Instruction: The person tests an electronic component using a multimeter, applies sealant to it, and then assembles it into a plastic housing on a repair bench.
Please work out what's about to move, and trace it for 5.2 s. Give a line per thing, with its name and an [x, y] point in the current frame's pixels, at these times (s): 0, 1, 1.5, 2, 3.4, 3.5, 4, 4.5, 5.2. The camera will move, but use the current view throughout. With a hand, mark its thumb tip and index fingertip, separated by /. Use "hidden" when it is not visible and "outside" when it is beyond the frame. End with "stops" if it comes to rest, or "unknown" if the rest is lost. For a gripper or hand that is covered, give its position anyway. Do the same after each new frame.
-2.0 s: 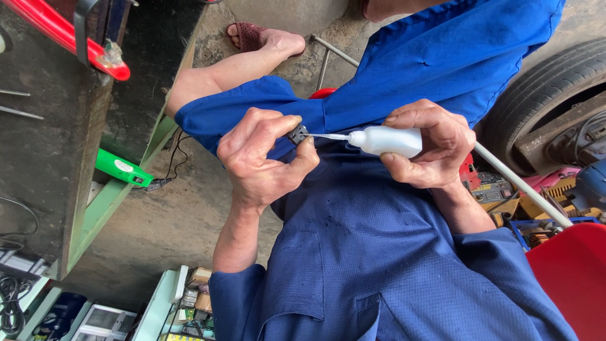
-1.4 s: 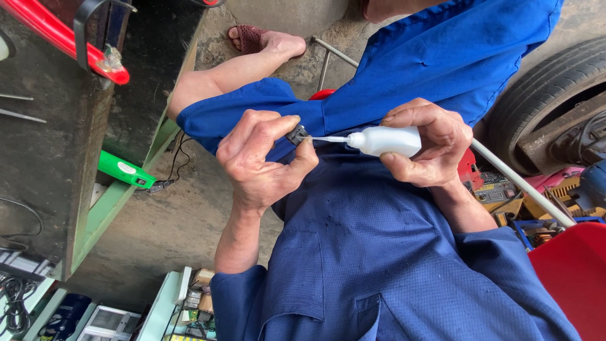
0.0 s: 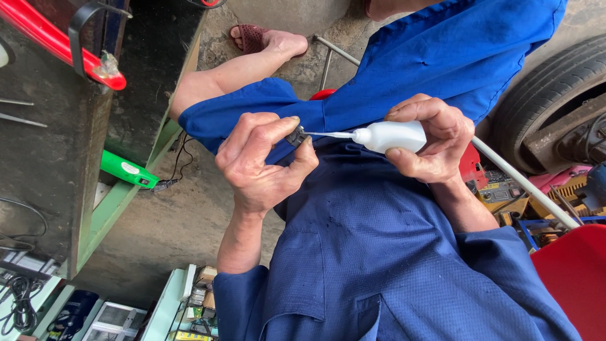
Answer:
small black electronic component: [296, 135] [298, 138] [299, 139] [298, 138] outside outside outside stops
white glue bottle: [392, 136] [390, 136] [391, 132] [395, 130] [394, 101] [394, 100] [389, 96] [387, 95] [370, 120]
white conical bottle cap: hidden hidden hidden outside outside outside outside outside [77, 151]
left hand: [304, 131]/[298, 121] [303, 134]/[298, 123] [305, 134]/[298, 124] [307, 133]/[296, 123] outside outside outside outside outside
right hand: [384, 151]/[394, 118] [385, 151]/[393, 117] [387, 145]/[391, 110] [393, 143]/[394, 109] [402, 111]/[388, 89] [401, 110]/[388, 88] [396, 105]/[381, 86] [395, 104]/[381, 84] [385, 137]/[369, 102]

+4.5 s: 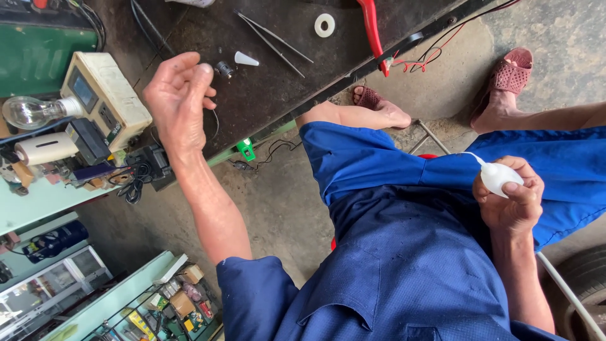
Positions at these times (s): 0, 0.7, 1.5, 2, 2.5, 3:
white glue bottle: [500, 178] [489, 185] [425, 157] [350, 116] [311, 86] [320, 85]
white conical bottle cap: [246, 60] [304, 98] [383, 150] [225, 162] [226, 131] [290, 90]
left hand: [207, 66]/[200, 56] [249, 58]/[260, 51] [394, 153]/[394, 148] [222, 182]/[202, 169] [213, 147]/[196, 135] [271, 100]/[266, 89]
right hand: [506, 187]/[497, 168] [496, 202]/[493, 172] [415, 171]/[436, 148] [336, 127]/[359, 86] [308, 91]/[314, 70] [312, 90]/[318, 69]

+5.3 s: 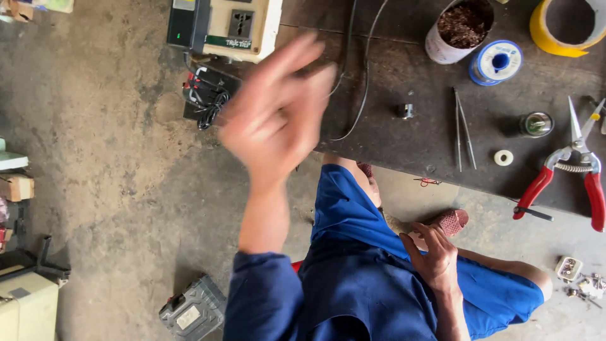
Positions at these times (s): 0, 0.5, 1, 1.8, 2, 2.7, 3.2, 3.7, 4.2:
black battery pack with red latch: [208, 95] [208, 95] [213, 94] [216, 92] [227, 88] [214, 91] [210, 138] [334, 229] [352, 204]
black charger adapter with cord: [187, 24] [187, 24] [182, 29] [176, 24] [172, 18] [192, 38] [235, 166] [381, 268] [448, 287]
left hand: [300, 72]/[287, 54] [245, 119]/[173, 83] [240, 119]/[179, 84] [237, 115]/[172, 69] [250, 103]/[176, 45] [229, 112]/[173, 73] [230, 167]/[191, 133] [333, 258]/[341, 219] [345, 217]/[367, 209]
right hand: [403, 236]/[412, 226] [251, 123]/[259, 96] [186, 54]/[212, 35] [185, 45]/[198, 26] [177, 42]/[184, 12] [189, 61]/[203, 23] [235, 204]/[230, 141] [396, 302]/[354, 248] [471, 324]/[411, 261]

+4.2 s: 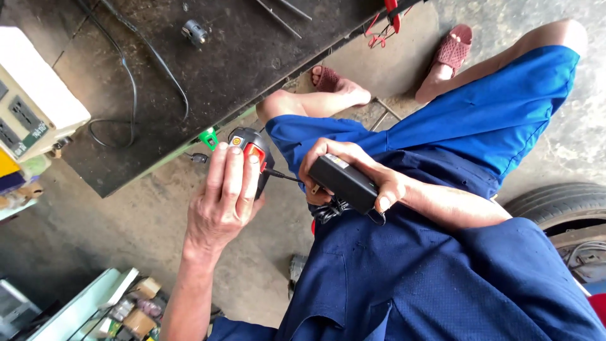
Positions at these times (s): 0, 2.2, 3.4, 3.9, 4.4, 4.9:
black battery pack with red latch: [248, 159] [207, 73] stops
red digital multimeter: hidden hidden [317, 165] [132, 115] [122, 116] [131, 113]
red test probe: hidden hidden [386, 141] [335, 134] [326, 148] [298, 167]
black test probe: hidden hidden [404, 138] [358, 145] [350, 154] [323, 168]
left hand: [252, 177]/[252, 158] [251, 157]/[181, 132] [322, 166]/[314, 157] [148, 131]/[119, 127] [138, 134]/[135, 115] [156, 122]/[133, 124]

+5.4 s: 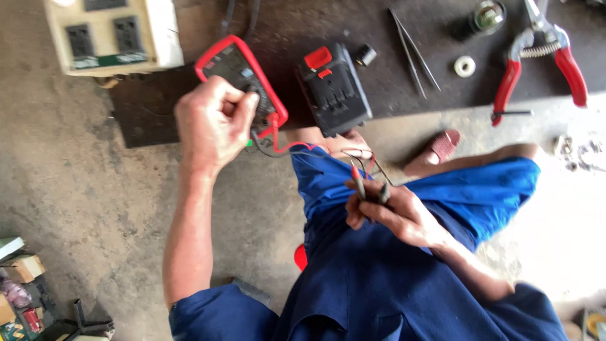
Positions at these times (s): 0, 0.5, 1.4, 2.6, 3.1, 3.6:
red test probe: [359, 184] [347, 177] [390, 162] [376, 149] [371, 147] [373, 142]
black test probe: [384, 194] [363, 195] [286, 137] [306, 118] stops
left hand: [254, 95]/[243, 101] [371, 217]/[385, 208] [310, 128]/[306, 108] [325, 114]/[321, 101] [328, 112]/[325, 102] [325, 117]/[320, 99]
right hand: [363, 205]/[343, 184] [359, 214]/[345, 165] [374, 188]/[374, 152] [362, 139]/[362, 126] [358, 139]/[356, 130] [358, 130]/[362, 114]

